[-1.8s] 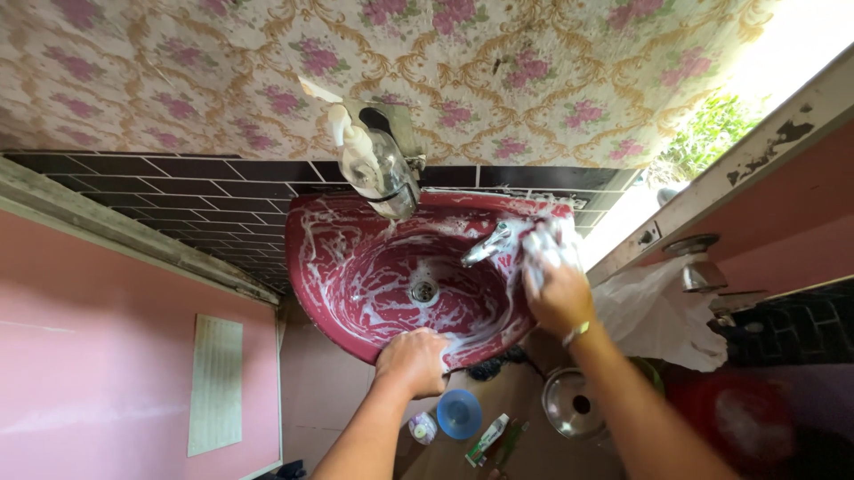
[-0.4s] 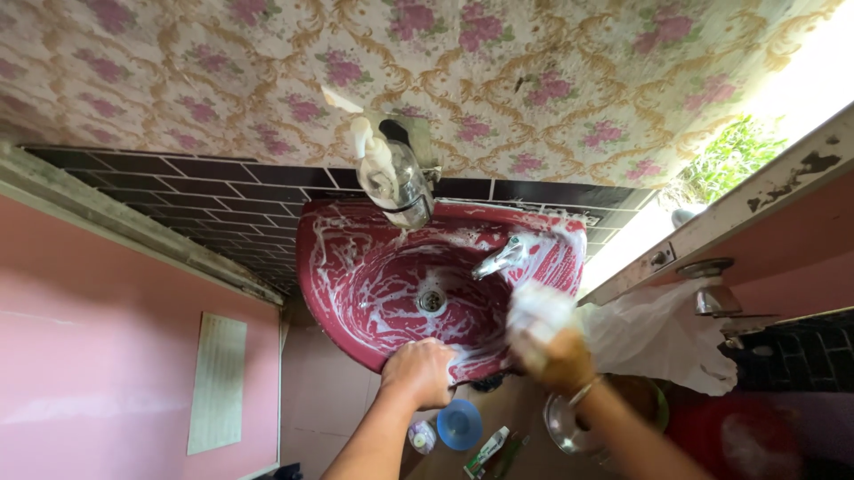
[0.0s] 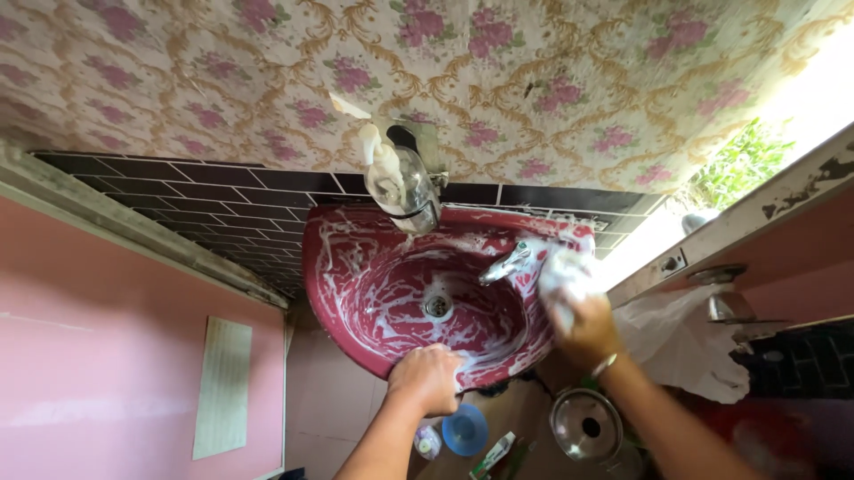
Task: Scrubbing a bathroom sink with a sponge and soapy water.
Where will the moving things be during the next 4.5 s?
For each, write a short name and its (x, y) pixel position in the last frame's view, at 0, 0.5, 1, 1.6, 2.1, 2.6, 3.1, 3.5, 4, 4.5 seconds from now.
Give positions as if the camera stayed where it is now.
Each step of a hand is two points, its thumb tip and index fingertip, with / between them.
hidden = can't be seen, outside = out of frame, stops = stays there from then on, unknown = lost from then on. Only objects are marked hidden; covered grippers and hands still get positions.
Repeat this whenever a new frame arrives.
soapy yellowish sponge: (567, 275) (524, 347) (508, 355) (492, 367) (483, 374) (368, 342) (408, 385) (333, 287) (345, 279) (340, 241)
left hand: (448, 392)/(457, 372) (449, 388)/(451, 379) (452, 386)/(453, 376) (460, 388)/(473, 326) (470, 384)/(484, 367) (372, 344)/(372, 342) (414, 399)/(410, 368) (329, 290)/(333, 273) (339, 295)/(324, 258) (342, 255)/(310, 221)
right hand: (547, 307)/(549, 299) (499, 370)/(492, 356) (465, 408)/(468, 395) (458, 382)/(467, 357) (505, 372)/(505, 359) (444, 360)/(454, 379) (448, 352)/(455, 361) (454, 354)/(462, 370) stops

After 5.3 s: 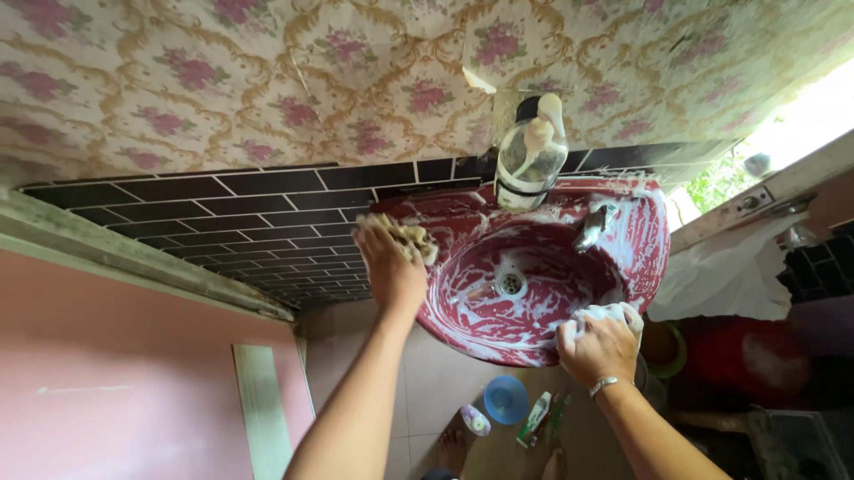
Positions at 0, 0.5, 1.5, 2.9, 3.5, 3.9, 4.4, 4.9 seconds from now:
soapy yellowish sponge: (411, 240) (429, 269) (426, 276) (434, 274) (447, 253) (472, 245) (439, 253) (483, 221)
left hand: (414, 252)/(371, 219) (430, 264)/(393, 226) (435, 281)/(433, 272) (399, 276)/(373, 266) (400, 273)/(367, 259) stops
right hand: (567, 323)/(577, 335) (564, 321)/(576, 334) (563, 319)/(574, 329) (428, 272)/(445, 276) (443, 240)/(462, 254) (466, 231)/(481, 244) (426, 270)/(430, 263) (477, 232)/(473, 234)

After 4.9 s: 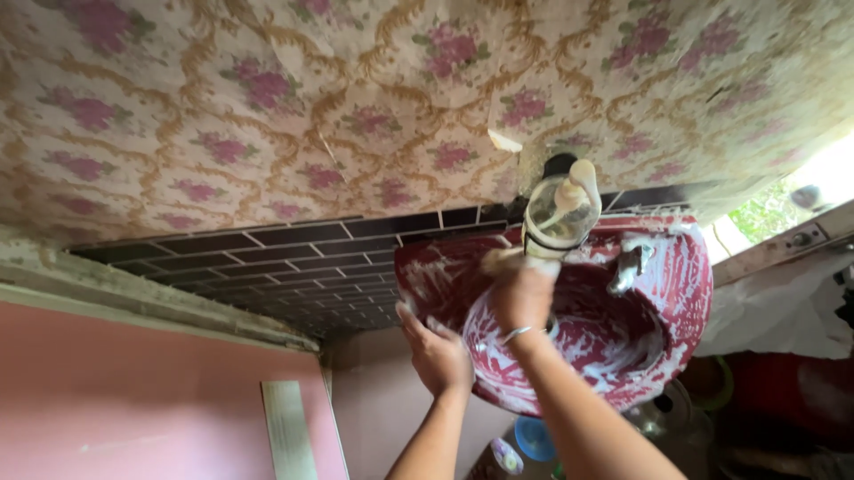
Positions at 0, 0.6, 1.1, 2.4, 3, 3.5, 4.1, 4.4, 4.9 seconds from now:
soapy yellowish sponge: (514, 263) (485, 268) (515, 261) (445, 283) (445, 287) (440, 282) (488, 277) (478, 276) (531, 273)
right hand: (509, 274)/(504, 276) (485, 280)/(479, 277) (513, 262)/(514, 259) (448, 292)/(444, 281) (451, 298)/(439, 285) (438, 307)/(422, 289) (501, 303)/(502, 299) (483, 298)/(475, 280) (533, 300)/(533, 269)

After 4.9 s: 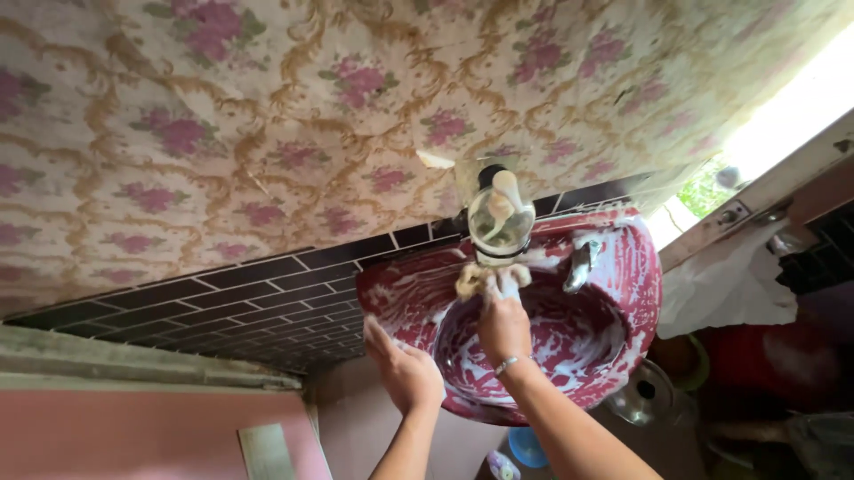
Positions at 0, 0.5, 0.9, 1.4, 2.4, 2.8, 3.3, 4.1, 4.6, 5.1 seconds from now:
soapy yellowish sponge: (488, 277) (531, 253) (507, 264) (534, 254) (516, 269) (545, 240) (591, 213) (588, 259) (582, 272) (576, 276)
left hand: (400, 344)/(366, 315) (399, 343)/(364, 316) (398, 341)/(362, 315) (397, 341)/(362, 315) (407, 338)/(378, 311) (515, 388)/(500, 394) (540, 405)/(499, 396) (527, 398)/(496, 390) stops
right hand: (494, 304)/(490, 273) (512, 275)/(511, 271) (486, 280)/(487, 287) (511, 272)/(509, 278) (510, 301)/(507, 295) (539, 251)/(532, 233) (610, 208)/(599, 216) (574, 260)/(584, 256) (576, 274)/(583, 270) (571, 272)/(566, 278)

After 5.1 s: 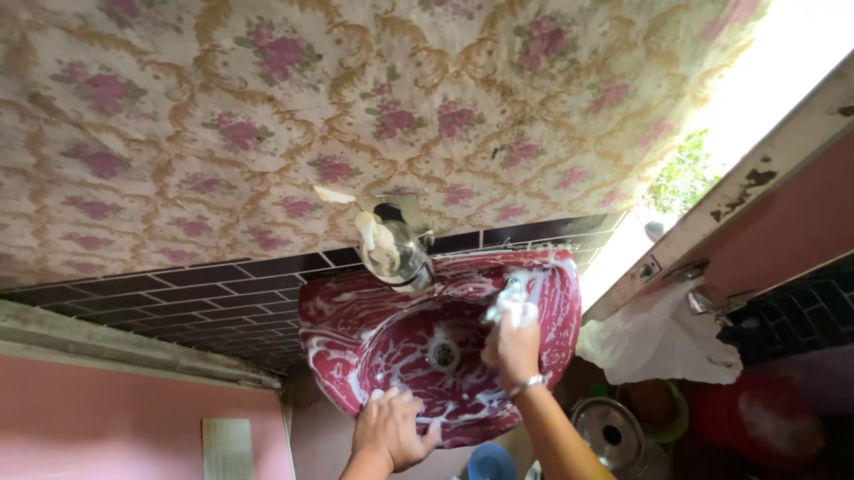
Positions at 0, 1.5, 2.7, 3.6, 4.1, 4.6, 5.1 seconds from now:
soapy yellowish sponge: (512, 309) (512, 306) (537, 272) (533, 279) (530, 283) (506, 320) (506, 322)
left hand: (438, 424)/(417, 413) (434, 422)/(414, 416) (428, 418)/(411, 414) (429, 418)/(411, 414) (487, 451)/(483, 419) (476, 445)/(475, 415) (478, 448)/(475, 419)
right hand: (507, 306)/(504, 311) (506, 304)/(503, 310) (523, 270)/(529, 271) (502, 277)/(505, 271) (514, 278)/(516, 282) (490, 327)/(491, 319) (491, 323)/(495, 320)

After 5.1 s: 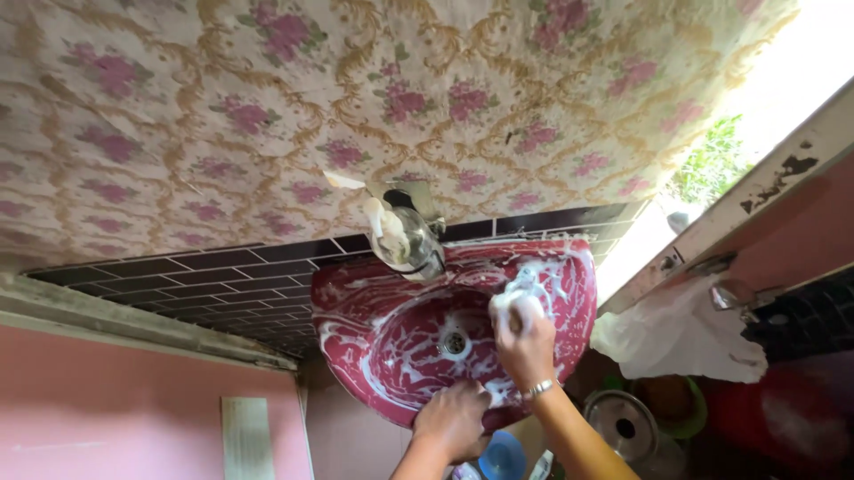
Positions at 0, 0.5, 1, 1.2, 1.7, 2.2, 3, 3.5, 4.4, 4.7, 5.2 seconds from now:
soapy yellowish sponge: (514, 309) (523, 298) (526, 297) (515, 301) (537, 284) (538, 269) (505, 261) (479, 277) (521, 304) (518, 310) (509, 302)
left hand: (485, 433)/(482, 404) (490, 436)/(486, 401) (487, 435)/(484, 398) (485, 428)/(484, 394) (484, 432)/(483, 395) (489, 432)/(488, 399) (485, 407)/(481, 396) (473, 412)/(478, 400) (482, 433)/(487, 402) (474, 418)/(481, 394) (483, 427)/(482, 389)
right hand: (498, 310)/(502, 307) (515, 296)/(517, 290) (512, 298)/(510, 291) (510, 304)/(506, 294) (536, 280)/(535, 277) (535, 272)/(522, 264) (498, 269)/(504, 266) (469, 280)/(489, 287) (506, 301)/(511, 290) (504, 301)/(518, 296) (489, 304)/(500, 295)

